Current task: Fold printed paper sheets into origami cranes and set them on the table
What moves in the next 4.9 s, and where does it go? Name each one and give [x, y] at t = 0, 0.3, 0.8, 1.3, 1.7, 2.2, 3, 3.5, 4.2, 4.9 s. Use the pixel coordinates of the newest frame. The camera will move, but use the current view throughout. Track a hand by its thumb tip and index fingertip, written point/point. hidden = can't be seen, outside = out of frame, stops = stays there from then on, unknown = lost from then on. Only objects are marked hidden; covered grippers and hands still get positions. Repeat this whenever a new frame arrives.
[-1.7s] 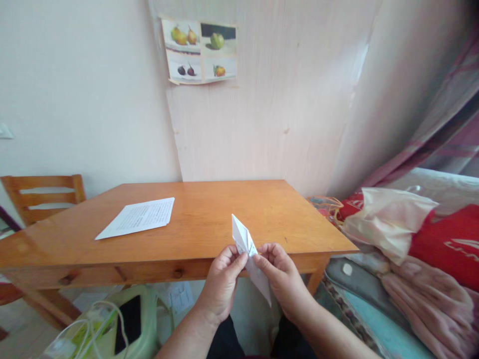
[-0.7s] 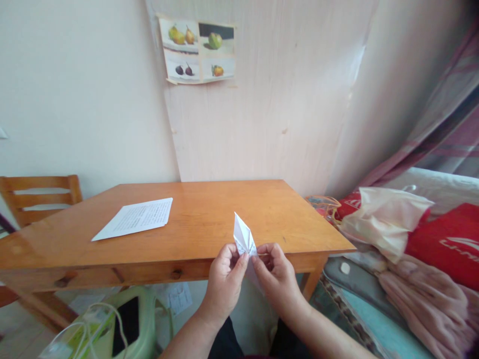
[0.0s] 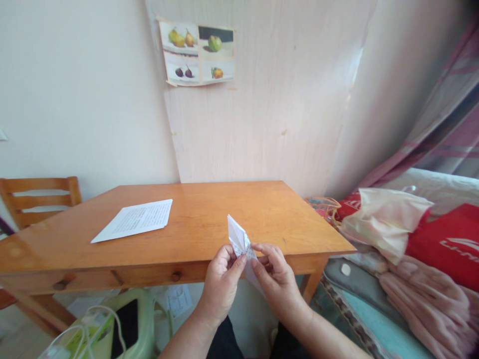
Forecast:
white partly folded origami paper: [245, 252] [245, 253] [246, 255] [249, 256] [246, 254] [245, 253] [246, 256] [248, 260] [250, 259] [251, 262]
left hand: [246, 255]/[246, 252] [247, 255]/[246, 250] [247, 256]/[247, 253] [250, 261]/[250, 257] [247, 258]/[246, 259] [247, 257]/[247, 250] [245, 254]/[249, 250] [246, 257]/[251, 252] [252, 263]/[252, 259] [254, 266]/[256, 260]
right hand: [256, 262]/[252, 249] [256, 263]/[250, 247] [257, 260]/[256, 260] [255, 261]/[260, 265] [254, 265]/[254, 267] [254, 267]/[247, 263] [252, 267]/[253, 256] [255, 260]/[255, 264] [256, 263]/[253, 262] [257, 265]/[260, 268]

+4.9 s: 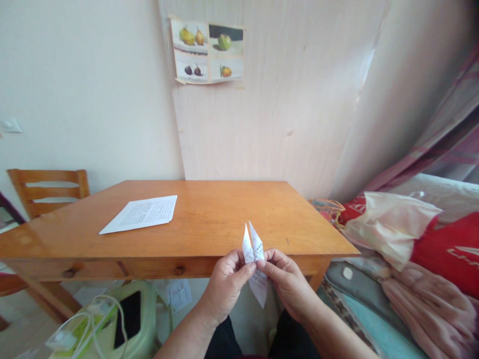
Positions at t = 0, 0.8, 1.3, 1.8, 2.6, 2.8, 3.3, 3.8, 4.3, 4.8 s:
white partly folded origami paper: [255, 259] [254, 259] [251, 255] [253, 263] [256, 272] [256, 274] [256, 275] [267, 249] [257, 251] [252, 238]
left hand: [258, 263]/[260, 257] [254, 260]/[252, 260] [250, 260]/[251, 261] [252, 262]/[256, 262] [259, 269]/[260, 265] [259, 270]/[259, 267] [259, 271]/[259, 267] [260, 242]/[261, 241] [250, 236]/[252, 245] [252, 234]/[249, 238]
right hand: [261, 263]/[263, 266] [260, 258]/[263, 265] [257, 263]/[258, 261] [258, 267]/[260, 273] [258, 269]/[262, 275] [261, 271]/[265, 274] [262, 271]/[266, 274] [264, 246]/[265, 243] [266, 252]/[256, 248] [258, 233]/[254, 235]

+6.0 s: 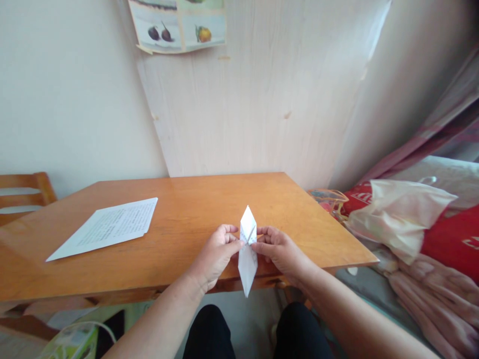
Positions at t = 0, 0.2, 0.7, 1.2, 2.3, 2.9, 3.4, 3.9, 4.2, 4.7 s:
white partly folded origami paper: [248, 246] [248, 244] [247, 244] [246, 252] [245, 277] [246, 285] [249, 288] [251, 293] [253, 294] [253, 312]
left hand: [246, 241]/[242, 232] [249, 242]/[250, 242] [251, 244]/[249, 242] [250, 245]/[247, 242] [249, 254]/[246, 258] [243, 259]/[249, 257] [250, 264]/[249, 259] [255, 278]/[253, 273] [256, 278]/[252, 275] [257, 281]/[255, 285]
right hand: [252, 245]/[254, 235] [252, 244]/[255, 243] [249, 243]/[254, 243] [249, 245]/[258, 248] [248, 253]/[254, 268] [248, 259]/[259, 274] [251, 265]/[262, 280] [256, 275]/[259, 285] [257, 276]/[258, 286] [259, 282]/[262, 293]

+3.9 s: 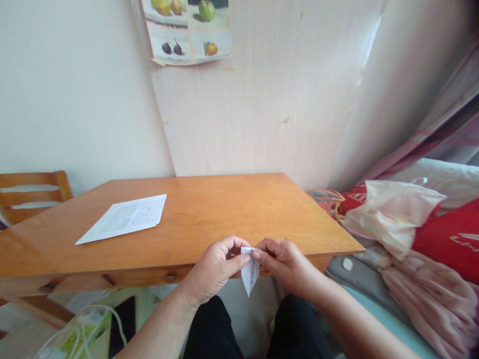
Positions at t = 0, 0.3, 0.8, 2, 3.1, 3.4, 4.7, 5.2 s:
white partly folded origami paper: [250, 268] [251, 269] [251, 282] [258, 291] [249, 261] [243, 249] [245, 254] [247, 255]
left hand: [253, 255]/[252, 253] [254, 255]/[251, 255] [254, 257]/[253, 262] [254, 265]/[255, 273] [239, 250]/[241, 255] [231, 248]/[231, 251] [250, 270]/[250, 271] [251, 272]/[254, 272]
right hand: [254, 254]/[257, 264] [254, 255]/[256, 265] [256, 260]/[259, 270] [258, 266]/[264, 279] [261, 247]/[257, 257] [249, 266]/[248, 258] [254, 263]/[261, 267] [255, 262]/[261, 266]

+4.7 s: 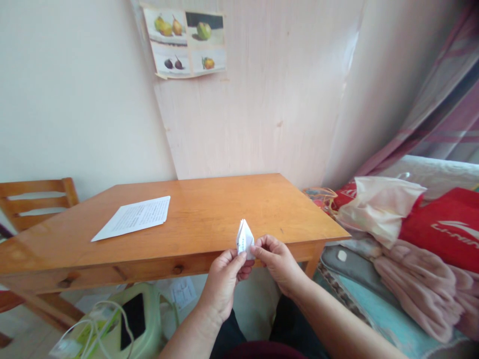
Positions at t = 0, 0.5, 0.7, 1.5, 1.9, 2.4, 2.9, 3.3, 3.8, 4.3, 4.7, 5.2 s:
white partly folded origami paper: [245, 241] [246, 242] [246, 240] [248, 244] [250, 245] [260, 248] [260, 250] [258, 255] [259, 258] [258, 254] [261, 254] [262, 257]
left hand: [249, 253]/[249, 256] [250, 255]/[252, 256] [251, 255]/[253, 256] [254, 260]/[255, 261] [256, 260]/[255, 266] [264, 266]/[264, 269] [263, 268]/[264, 269] [261, 270]/[262, 275] stops
right hand: [252, 248]/[259, 252] [253, 246]/[259, 251] [252, 246]/[259, 250] [254, 244]/[258, 256] [249, 262]/[248, 253] [250, 259]/[254, 265] [250, 263]/[252, 265] [253, 252]/[254, 259] [255, 247]/[257, 260] [250, 258]/[253, 261] [252, 258]/[257, 261] [255, 253]/[259, 257]

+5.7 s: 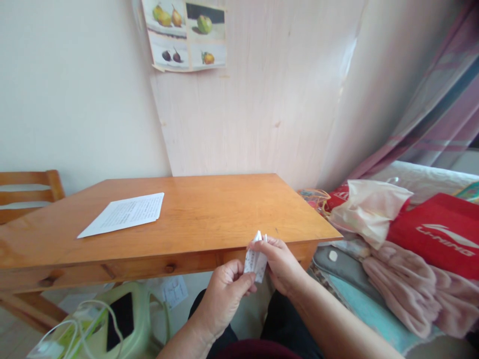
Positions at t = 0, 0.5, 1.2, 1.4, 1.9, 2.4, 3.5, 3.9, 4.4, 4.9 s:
white partly folded origami paper: [256, 259] [242, 249] [242, 246] [241, 246] [238, 244] [244, 247] [247, 249] [246, 256] [247, 260] [246, 270]
left hand: [258, 272]/[252, 282] [246, 264]/[247, 268] [247, 262]/[250, 264] [247, 261]/[249, 261] [245, 261]/[247, 261] [245, 261]/[248, 267] [238, 250]/[238, 248] [240, 255]/[240, 258] [237, 254]/[242, 258] [240, 258]/[242, 270]
right hand: [251, 245]/[255, 252] [255, 240]/[251, 256] [247, 248]/[251, 261] [247, 247]/[250, 259] [244, 262]/[247, 276] [249, 256]/[254, 266] [270, 235]/[266, 238] [252, 252]/[250, 251] [252, 259]/[250, 253] [246, 260]/[250, 270]

